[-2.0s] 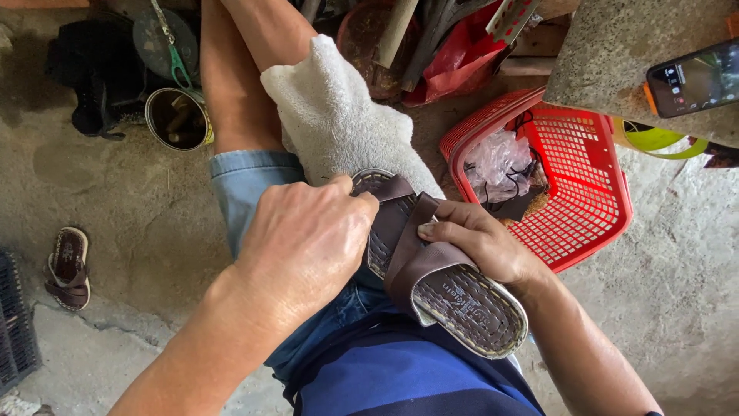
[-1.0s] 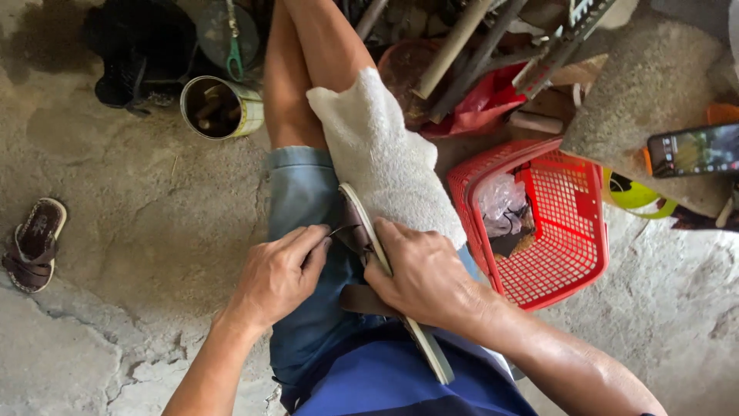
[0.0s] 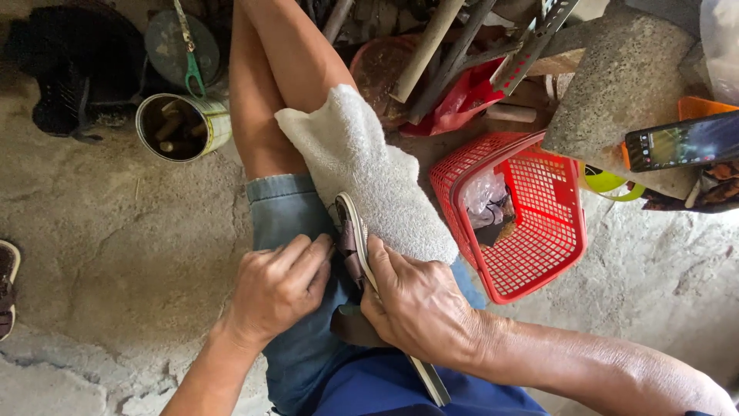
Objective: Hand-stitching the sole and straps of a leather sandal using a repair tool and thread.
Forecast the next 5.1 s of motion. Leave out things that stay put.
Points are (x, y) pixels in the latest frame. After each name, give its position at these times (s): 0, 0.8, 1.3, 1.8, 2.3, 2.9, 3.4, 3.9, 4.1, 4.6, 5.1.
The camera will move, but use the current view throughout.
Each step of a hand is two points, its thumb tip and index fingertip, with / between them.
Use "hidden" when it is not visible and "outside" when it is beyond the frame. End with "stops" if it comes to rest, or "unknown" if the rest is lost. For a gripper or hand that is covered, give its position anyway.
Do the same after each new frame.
brown leather sandal: (381, 295) (353, 305) (361, 304) (357, 302) (348, 300) (354, 299) (350, 301) (356, 300) (356, 300) (371, 304) (374, 311)
stitching awl: (333, 247) hidden hidden (315, 246) (304, 247) (281, 275) (263, 299) (272, 288) (284, 278) (292, 279) (287, 273)
left hand: (322, 252)/(326, 242) (304, 262)/(302, 273) (317, 255)/(314, 266) (320, 248)/(315, 257) (316, 249)/(295, 264) (316, 253)/(309, 258) (291, 282)/(280, 297) (291, 275)/(286, 301) (282, 273)/(289, 305) (287, 274)/(296, 304) (307, 254)/(307, 247)
right hand: (370, 287)/(370, 236) (451, 188)/(469, 154) (401, 283)/(387, 289) (371, 242)/(355, 224) (362, 222)/(307, 218) (361, 232)/(312, 220) (350, 230)/(310, 208) (399, 266)/(372, 223) (396, 262)/(369, 233) (322, 261)/(321, 252) (319, 255)/(316, 248)

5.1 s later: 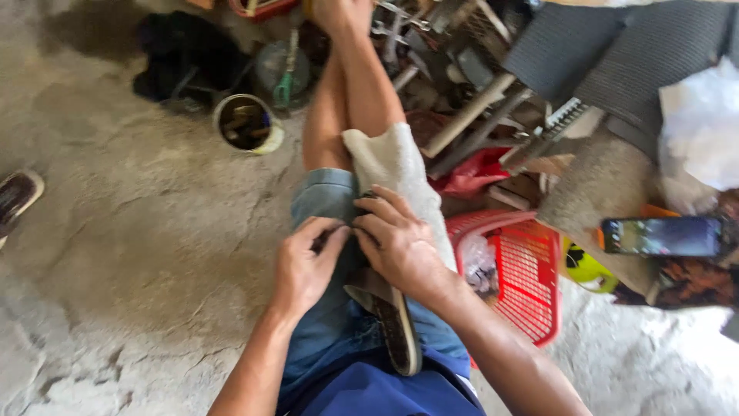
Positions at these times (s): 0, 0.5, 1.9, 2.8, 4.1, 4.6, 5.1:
brown leather sandal: (387, 291) (393, 291) (413, 277) (415, 276) (377, 272) (372, 283) (371, 280)
stitching awl: (323, 239) (328, 234) (390, 204) (370, 222) (344, 258) (327, 248) (336, 253)
left hand: (345, 227)/(346, 224) (347, 231)/(352, 234) (398, 216)/(403, 213) (384, 221)/(404, 220) (353, 256)/(360, 247) (345, 248)/(356, 243) (348, 245)/(363, 248)
right hand: (355, 230)/(355, 225) (363, 227)/(364, 225) (427, 259)/(421, 252) (419, 260)/(414, 249) (374, 320)/(389, 272) (389, 249)/(399, 256) (461, 233)/(429, 240)

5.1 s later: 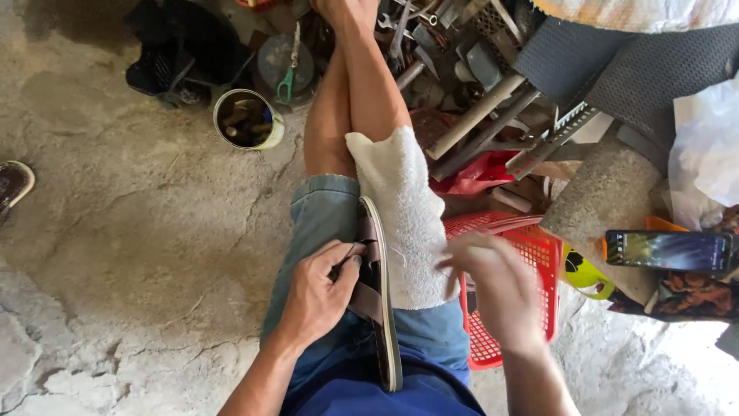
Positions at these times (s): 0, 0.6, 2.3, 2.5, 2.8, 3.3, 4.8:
brown leather sandal: (376, 292) (381, 286) hidden outside outside (467, 366) (496, 307)
stitching awl: (342, 265) (350, 262) outside outside outside outside (451, 283)
left hand: (355, 257)/(369, 260) (361, 251)/(376, 251) outside outside outside outside (421, 312)/(443, 284)
right hand: (471, 249)/(437, 253) (379, 285)/(398, 274) unknown

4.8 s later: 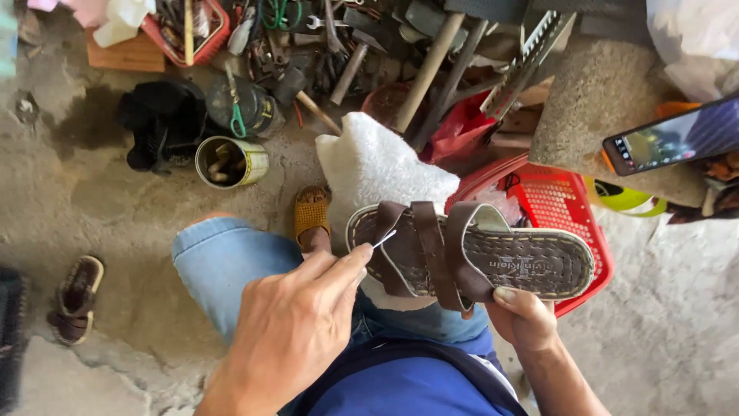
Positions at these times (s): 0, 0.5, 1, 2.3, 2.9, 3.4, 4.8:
brown leather sandal: (468, 254) (475, 254) (475, 257) (364, 282) (342, 300) (339, 322) (341, 311)
stitching awl: (376, 244) (407, 232) (402, 234) hidden (280, 278) hidden hidden
left hand: (353, 279)/(369, 247) (383, 266)/(396, 233) (383, 275)/(395, 237) (333, 265)/(331, 277) (294, 278)/(296, 258) (300, 275)/(291, 288) (314, 269)/(304, 267)
right hand: (502, 291)/(495, 241) (507, 284)/(499, 241) (502, 289)/(496, 242) (389, 313)/(371, 301) (373, 322)/(348, 305) (491, 224)/(512, 174) (350, 262)/(305, 232)

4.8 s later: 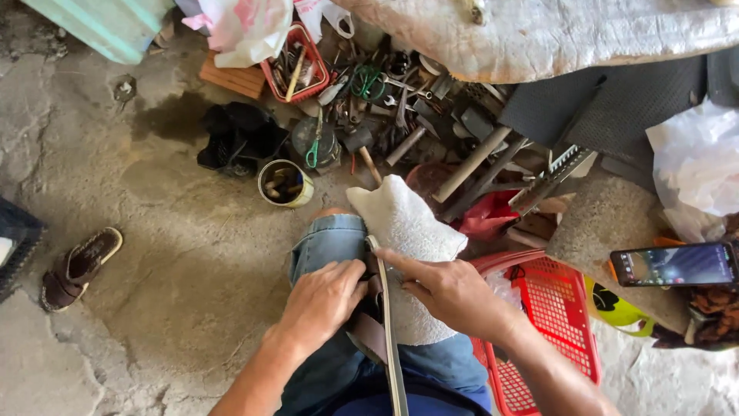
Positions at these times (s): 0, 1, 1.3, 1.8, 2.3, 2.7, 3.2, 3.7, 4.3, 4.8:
brown leather sandal: (383, 326) (390, 324) (383, 330) (393, 327) (403, 325) stops
stitching awl: hidden (318, 303) (337, 291) (354, 292) (351, 297) (350, 290) (358, 287) (369, 282) (385, 296) (385, 284)
left hand: (366, 284)/(357, 281) (339, 302)/(304, 321) (344, 293)/(321, 317) (353, 299)/(335, 324) (361, 300)/(347, 323) (380, 290)/(362, 284) (372, 284)/(372, 283) (373, 286)/(357, 305) (373, 292)/(377, 269) (376, 277)/(377, 277)
right hand: (405, 284)/(380, 247) (411, 298)/(395, 258) (405, 309)/(405, 261) (399, 297)/(394, 293) (412, 296)/(403, 288) (411, 290)/(423, 268) (413, 293)/(413, 264) (408, 294)/(406, 263) stops

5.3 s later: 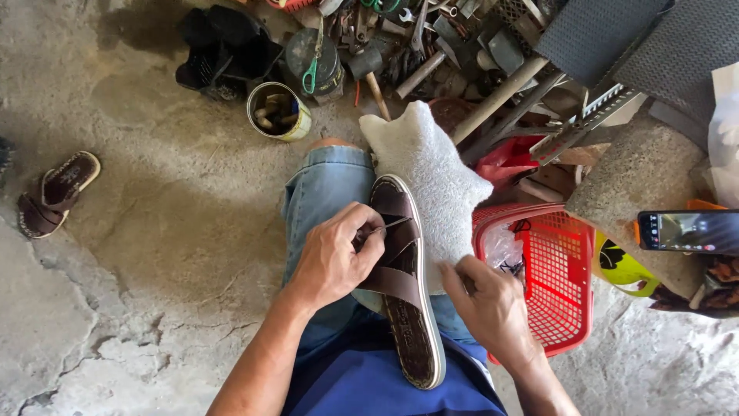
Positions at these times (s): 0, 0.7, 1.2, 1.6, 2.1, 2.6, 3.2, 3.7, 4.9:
brown leather sandal: (404, 281) (406, 280) (409, 279) (444, 263) (449, 262) (454, 270) (454, 270) (456, 276) (443, 276)
stitching awl: (379, 230) (389, 236) (392, 230) (396, 238) (420, 266) (426, 254) (430, 248) (426, 248) hidden
left hand: (379, 232)/(378, 234) (388, 243)/(386, 243) (392, 237)/(388, 240) (391, 253)/(388, 252) (399, 310)/(410, 269) (407, 296)/(422, 258) (411, 289)/(425, 255) (412, 289)/(425, 253) (394, 241)/(393, 247)
right hand: (445, 271)/(465, 293) (441, 359)/(462, 266) (427, 396)/(432, 317) (521, 324)/(503, 300) (527, 306)/(500, 303) (534, 313)/(511, 306) (536, 313)/(512, 308) (503, 328)/(501, 290) (461, 324)/(439, 262)

